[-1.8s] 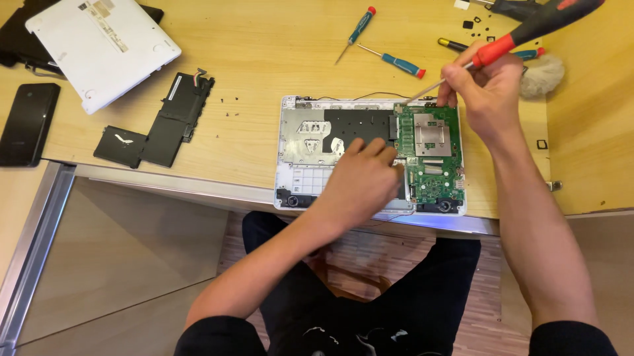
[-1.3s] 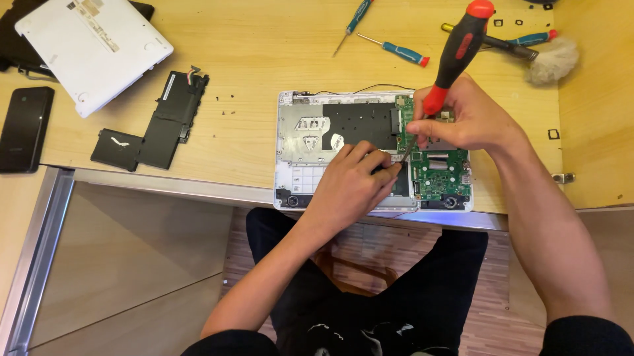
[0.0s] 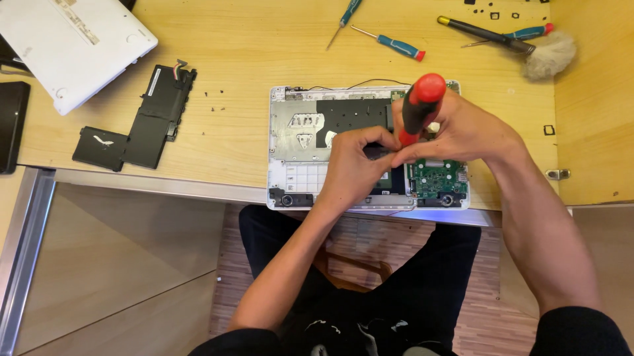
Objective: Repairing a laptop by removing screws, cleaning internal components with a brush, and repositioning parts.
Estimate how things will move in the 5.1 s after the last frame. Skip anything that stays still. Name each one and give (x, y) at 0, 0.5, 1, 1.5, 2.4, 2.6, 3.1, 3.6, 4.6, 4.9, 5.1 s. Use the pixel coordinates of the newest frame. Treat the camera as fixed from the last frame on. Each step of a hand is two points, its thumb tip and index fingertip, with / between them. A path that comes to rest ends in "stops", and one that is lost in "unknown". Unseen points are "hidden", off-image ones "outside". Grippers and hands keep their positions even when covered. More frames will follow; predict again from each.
large red and black screwdriver: (413, 127) (425, 129) (425, 134) (499, 84) (498, 119) stops
black-handled fluffy brush: (513, 44) (513, 44) (513, 44) (513, 44) (495, 44) (510, 7) (448, 114) (365, 119) (272, 78) (270, 88) (269, 120)
small teal screwdriver with red cap: (516, 36) (516, 36) (516, 36) (516, 36) (509, 27) (508, 26) (511, 34) stops
left hand: (412, 154)/(402, 155) (417, 157)/(407, 153) (396, 150)/(406, 160) (418, 164)/(422, 134) (340, 166)/(349, 153) (338, 163)/(348, 149) (341, 166)/(351, 147) (338, 165)/(344, 143) (247, 138)/(243, 111) (241, 144)/(226, 103) (240, 137)/(222, 104)
right hand: (394, 165)/(414, 151) (408, 150)/(427, 147) (396, 164)/(408, 150) (475, 111)/(491, 141) (496, 66)/(517, 38) (512, 30)/(540, 6) (440, 118)/(460, 136) (375, 121)/(383, 117) (268, 78)/(276, 86) (263, 91)/(265, 101) (265, 134)/(269, 142)

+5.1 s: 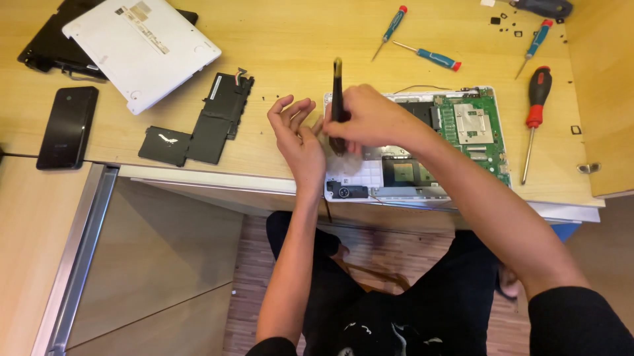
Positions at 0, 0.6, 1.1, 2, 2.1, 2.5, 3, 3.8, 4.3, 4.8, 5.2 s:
black-handled fluffy brush: (338, 114) (409, 126) (487, 149) (547, 167) (495, 200) (517, 198) (513, 211) (524, 83) (473, 113) (437, 150) (479, 163)
left hand: (302, 133)/(292, 101) (362, 128)/(365, 114) (370, 138)/(376, 127) (369, 134)/(374, 129) (370, 138)/(373, 129) (370, 137)/(375, 130) (373, 140)/(374, 129) (372, 141)/(373, 130) (371, 141)/(372, 129) (366, 138)/(369, 130) (393, 102)/(393, 91)
right hand: (327, 129)/(328, 137) (401, 125)/(397, 133) (472, 159)/(467, 155) (528, 161)/(526, 157) (471, 198)/(460, 192) (489, 193)/(475, 186) (483, 206)/(476, 206) (504, 94)/(498, 88) (457, 124)/(446, 109) (429, 160)/(425, 149) (468, 166)/(468, 154)

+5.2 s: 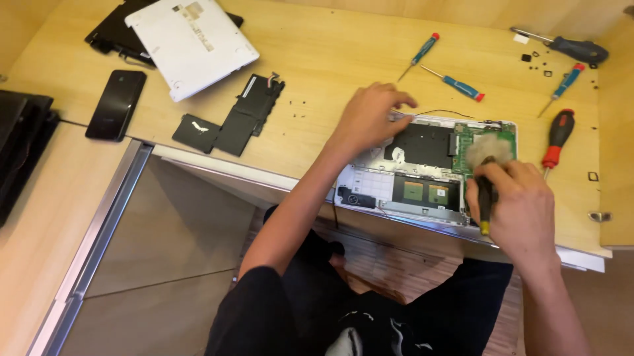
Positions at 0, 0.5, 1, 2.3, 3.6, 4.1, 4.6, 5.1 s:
black-handled fluffy brush: (485, 186) (514, 191) (523, 193) (412, 130) (561, 132) (545, 192) (537, 230) (593, 288)
left hand: (413, 117)/(415, 107) (439, 130)/(442, 112) (440, 137)/(440, 122) (426, 69)/(437, 77) (471, 150)/(483, 129) (458, 167)/(468, 155) (455, 164)/(463, 151) (491, 200)/(491, 188)
right hand: (477, 189)/(479, 178) (491, 178)/(491, 168) (487, 196)/(479, 188) (389, 131)/(392, 127) (529, 129)/(535, 121) (524, 187)/(515, 184) (510, 221)/(516, 206) (562, 252)/(569, 247)

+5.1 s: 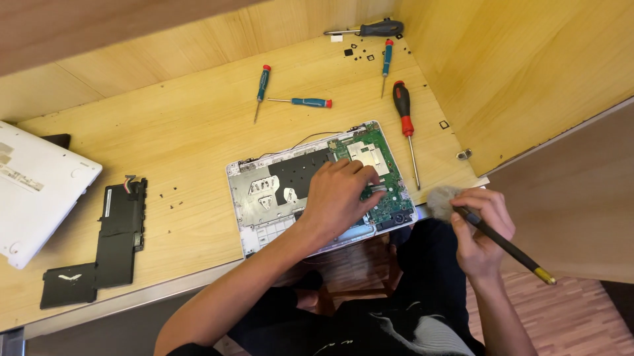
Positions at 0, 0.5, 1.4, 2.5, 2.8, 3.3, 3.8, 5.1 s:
black-handled fluffy brush: (485, 229) (470, 232) (401, 212) (395, 210) (394, 209) (394, 206) (409, 221) (400, 215)
left hand: (380, 194)/(374, 184) (379, 191)/(371, 192) (381, 195)/(381, 191) (387, 201)/(378, 185) (386, 205)/(377, 186) (383, 214)/(377, 185) (385, 191)/(382, 191) (384, 202)/(373, 194)
right hand: (452, 210)/(453, 204) (437, 214)/(436, 210) (388, 197)/(389, 184) (390, 187)/(395, 186) (390, 187)/(393, 186) (388, 186)/(392, 185) (400, 188)/(399, 186) (390, 196)/(395, 190)

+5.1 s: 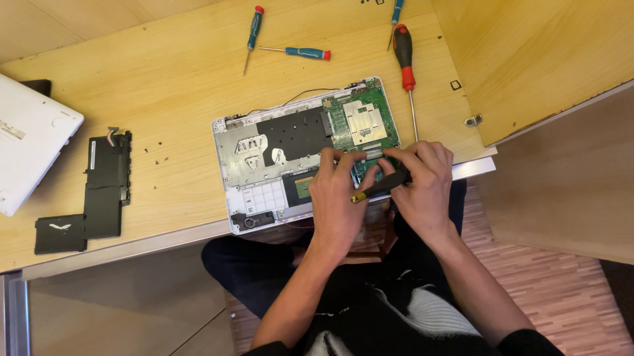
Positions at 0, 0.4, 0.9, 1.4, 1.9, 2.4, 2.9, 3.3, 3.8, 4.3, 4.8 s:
black-handled fluffy brush: (389, 182) (387, 178) (386, 181) (384, 182) (384, 180) (382, 181) (382, 182) (382, 182) (385, 182) (383, 178) (381, 172)
left hand: (373, 167)/(362, 158) (374, 166)/(365, 157) (374, 165)/(363, 159) (376, 167)/(364, 162) (372, 162)/(363, 164) (372, 159)/(364, 165) (374, 157)/(366, 167) (370, 158)/(363, 163) (367, 158)/(365, 155) (369, 161)/(364, 152) (366, 153)/(362, 155)

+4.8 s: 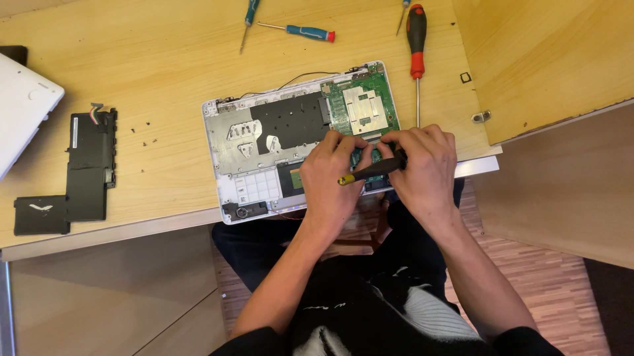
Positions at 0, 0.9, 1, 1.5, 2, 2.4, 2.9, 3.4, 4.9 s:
black-handled fluffy brush: (381, 167) (375, 156) (383, 148) (384, 137) (385, 136) (387, 135) (478, 104) (398, 80) (341, 88)
left hand: (367, 146)/(363, 149) (364, 145)/(365, 142) (363, 152)/(364, 144) (363, 145)/(362, 142) (363, 144)/(364, 144) (365, 141)/(364, 142) (371, 167)/(367, 134) (396, 182)/(369, 158) (395, 186)/(361, 141)
right hand: (378, 146)/(384, 142) (379, 149)/(386, 143) (391, 154)/(386, 139) (394, 151)/(387, 134) (388, 151)/(387, 137) (387, 149)/(389, 139) (440, 88)/(418, 80) (369, 95)/(375, 88) (333, 104)/(333, 89)

